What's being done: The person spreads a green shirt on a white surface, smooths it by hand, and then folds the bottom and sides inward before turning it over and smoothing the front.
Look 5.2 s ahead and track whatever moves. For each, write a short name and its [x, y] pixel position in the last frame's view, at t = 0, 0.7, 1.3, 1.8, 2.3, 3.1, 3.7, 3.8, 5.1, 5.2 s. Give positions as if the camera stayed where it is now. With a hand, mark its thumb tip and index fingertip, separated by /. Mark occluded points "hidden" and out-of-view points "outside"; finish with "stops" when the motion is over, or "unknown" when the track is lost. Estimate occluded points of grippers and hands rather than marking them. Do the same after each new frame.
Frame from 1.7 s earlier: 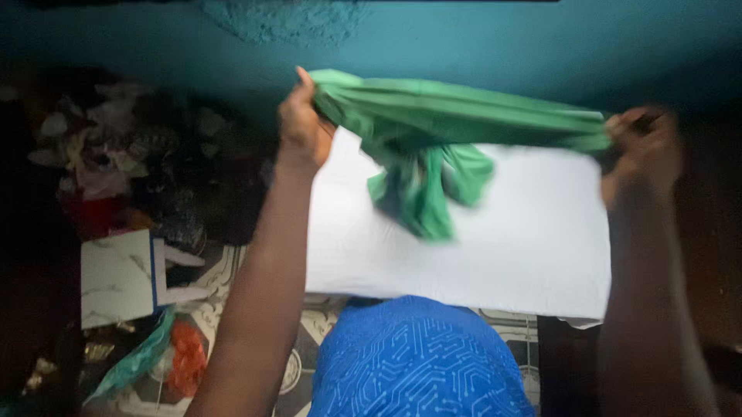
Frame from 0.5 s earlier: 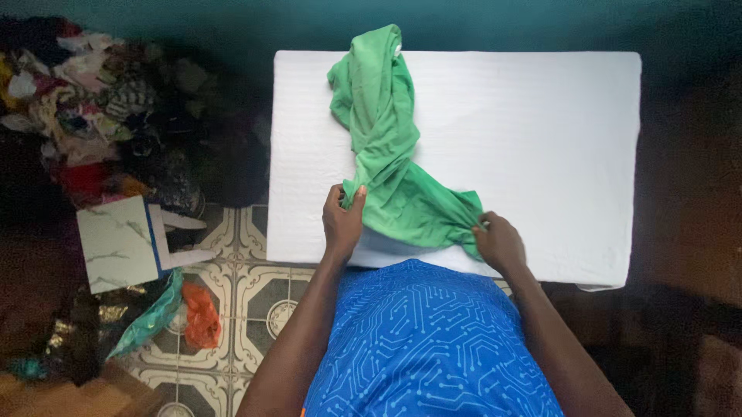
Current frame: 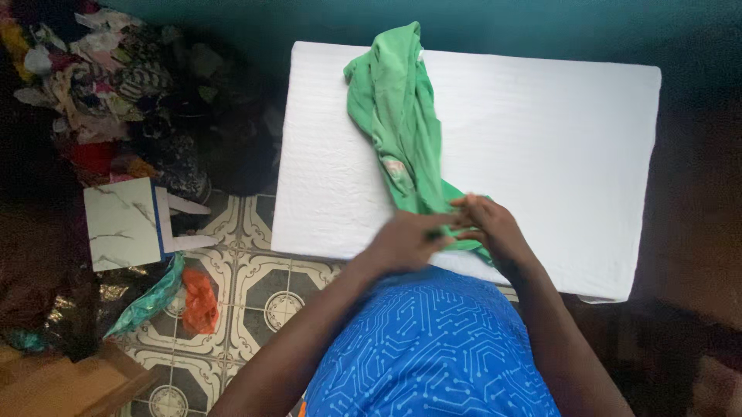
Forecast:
green Balmain T-shirt: [403, 145] [444, 160] [456, 141] [451, 129] [382, 195] [447, 194] [489, 198] [502, 170] [420, 184] [421, 185]
left hand: [448, 244]/[458, 218] [458, 241]/[437, 227] [459, 205]/[425, 150] [402, 152]/[437, 154] [305, 221]/[321, 213] [471, 263]/[482, 240] [433, 138]/[429, 137] [445, 125]/[435, 130] [439, 215]/[444, 189] [436, 233]/[423, 197]
right hand: [463, 206]/[459, 207] [540, 177]/[540, 159] [549, 182]/[543, 161] [446, 40]/outside [485, 228]/[487, 222] [465, 274]/[473, 209] [587, 203]/[587, 199] [585, 198]/[605, 186] [470, 198]/[469, 179] [476, 198]/[475, 179]

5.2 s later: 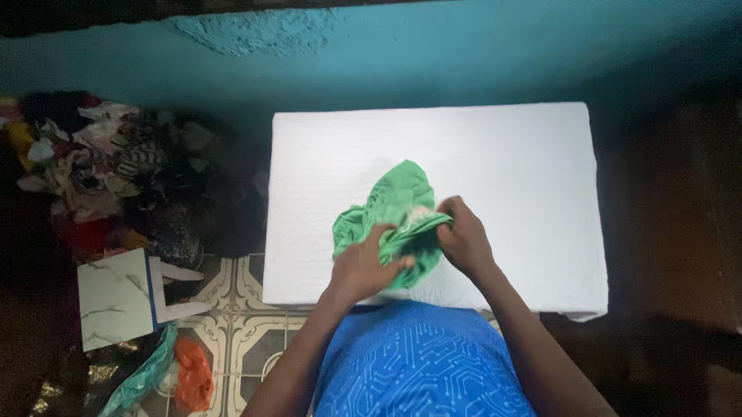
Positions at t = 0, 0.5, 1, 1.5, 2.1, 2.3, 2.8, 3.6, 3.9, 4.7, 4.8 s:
green Balmain T-shirt: [392, 218] [410, 205] [405, 178] [406, 183] [409, 178] [410, 178] [407, 179] [407, 187] [407, 189] [410, 185] [411, 184]
left hand: [407, 259]/[394, 228] [367, 170]/[370, 158] [392, 238]/[392, 213] [406, 237]/[405, 221] [395, 219]/[398, 211] [398, 204]/[392, 194] [399, 204]/[395, 193] [394, 205]/[392, 186] [410, 219]/[408, 204] [408, 211]/[410, 201] [403, 204]/[405, 191]
right hand: [441, 226]/[439, 210] [460, 162]/[458, 143] [450, 229]/[451, 209] [425, 226]/[422, 208] [418, 211]/[417, 196] [420, 217]/[421, 205] [412, 209]/[415, 195] [407, 208]/[413, 197] [427, 203]/[428, 193] stops

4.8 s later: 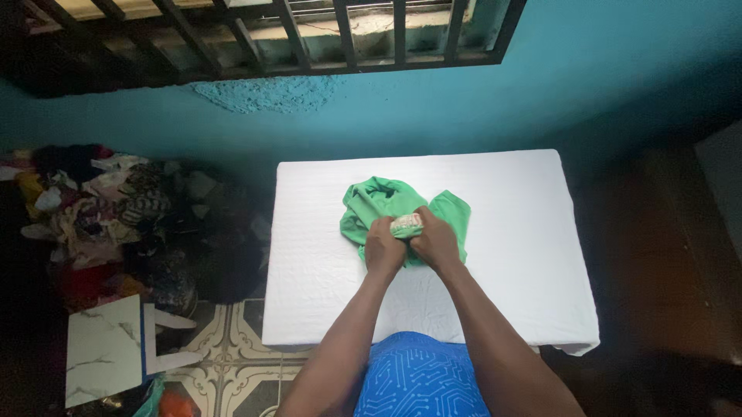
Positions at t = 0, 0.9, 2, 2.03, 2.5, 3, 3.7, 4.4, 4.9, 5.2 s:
green Balmain T-shirt: [402, 213] [403, 213] [408, 216] [409, 217] [407, 218] [407, 220] [403, 261] [450, 209] [385, 237] [374, 221]
left hand: [397, 232]/[397, 220] [400, 233]/[397, 219] [404, 232]/[401, 224] [401, 231]/[398, 222] [405, 239]/[404, 229] [391, 240]/[397, 231] [384, 212]/[412, 215] [306, 201]/[312, 213] [355, 219]/[365, 214] [292, 197]/[300, 192]
right hand: [417, 233]/[415, 217] [422, 232]/[422, 222] [414, 232]/[422, 222] [414, 233]/[421, 224] [425, 235]/[425, 225] [420, 239]/[411, 239] [410, 225]/[401, 226] [599, 165]/[567, 171] [402, 213]/[395, 198] [435, 205]/[446, 190]

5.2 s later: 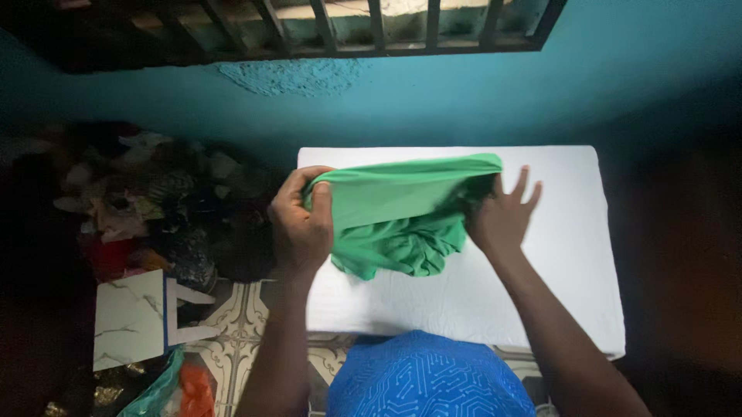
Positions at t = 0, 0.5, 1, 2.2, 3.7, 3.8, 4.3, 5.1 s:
green Balmain T-shirt: [400, 214] [401, 234] [434, 235] [435, 246] [440, 267] [440, 271] [432, 244] [448, 245]
left hand: [320, 183]/[329, 179] [267, 211]/[272, 203] [292, 210]/[293, 203] [321, 227]/[316, 226] [316, 250]/[324, 247] [327, 286]/[319, 280] [271, 211]/[263, 198] [283, 335]/[292, 323]
right hand: [464, 203]/[477, 188] [506, 254]/[497, 248] [583, 246]/[599, 232] [572, 289]/[575, 289] [634, 306]/[620, 289] [657, 318]/[647, 306] [613, 201]/[601, 204] [604, 354]/[591, 349]

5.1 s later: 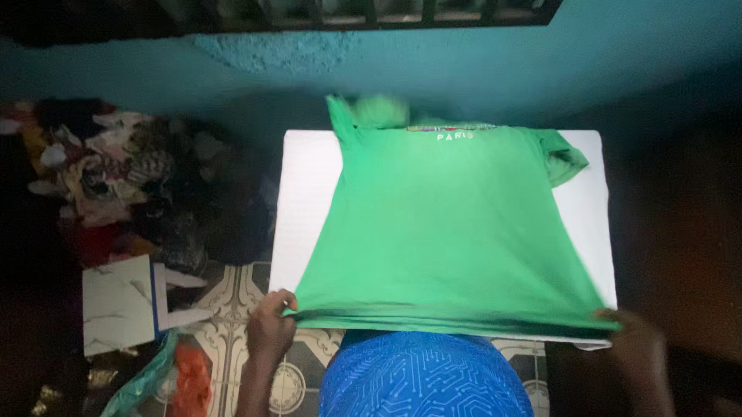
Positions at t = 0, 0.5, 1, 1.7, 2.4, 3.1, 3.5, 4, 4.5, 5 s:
green Balmain T-shirt: [450, 220] [449, 230] [440, 209] [432, 221] [434, 211] [434, 262] [430, 276] [430, 275] [430, 276] [431, 285]
left hand: [282, 318]/[291, 306] [332, 259]/[318, 258] [307, 244]/[305, 246] [295, 296]/[291, 288] [286, 243]/[294, 252] [348, 242]/[326, 240] [310, 282]/[298, 286] [374, 240]/[369, 226] [341, 216]/[336, 215] [352, 243]/[343, 243]
right hand: [612, 325]/[598, 320] [561, 282]/[574, 280] [564, 266]/[573, 269] [538, 318]/[561, 316] [568, 264]/[564, 262] [528, 268]/[550, 261] [545, 329]/[555, 326] [499, 255]/[494, 242] [561, 241]/[564, 241] [563, 289]/[561, 285]

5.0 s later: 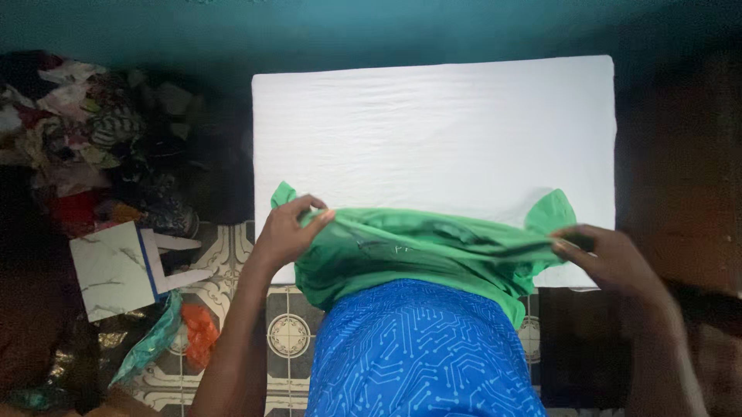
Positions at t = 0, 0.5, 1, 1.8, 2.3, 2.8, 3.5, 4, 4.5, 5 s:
green Balmain T-shirt: [417, 253] [428, 180] [422, 184] [426, 181] [421, 159] [422, 159] [424, 157] [426, 162] [430, 145] [426, 159]
left hand: [328, 217]/[320, 215] [325, 84]/[303, 76] [327, 224]/[316, 226] [384, 159]/[382, 157] [388, 99]/[379, 102] [393, 113]/[392, 105] [364, 104]/[361, 98] [357, 103]/[351, 105] [380, 96]/[373, 83] [360, 141]/[344, 113]
right hand: [558, 245]/[557, 239] [569, 80]/[585, 57] [509, 234]/[524, 236] [469, 170]/[471, 173] [435, 119]/[438, 109] [440, 122]/[441, 114] [474, 105]/[480, 99] [483, 104]/[489, 108] [466, 93]/[471, 79] [505, 129]/[530, 104]

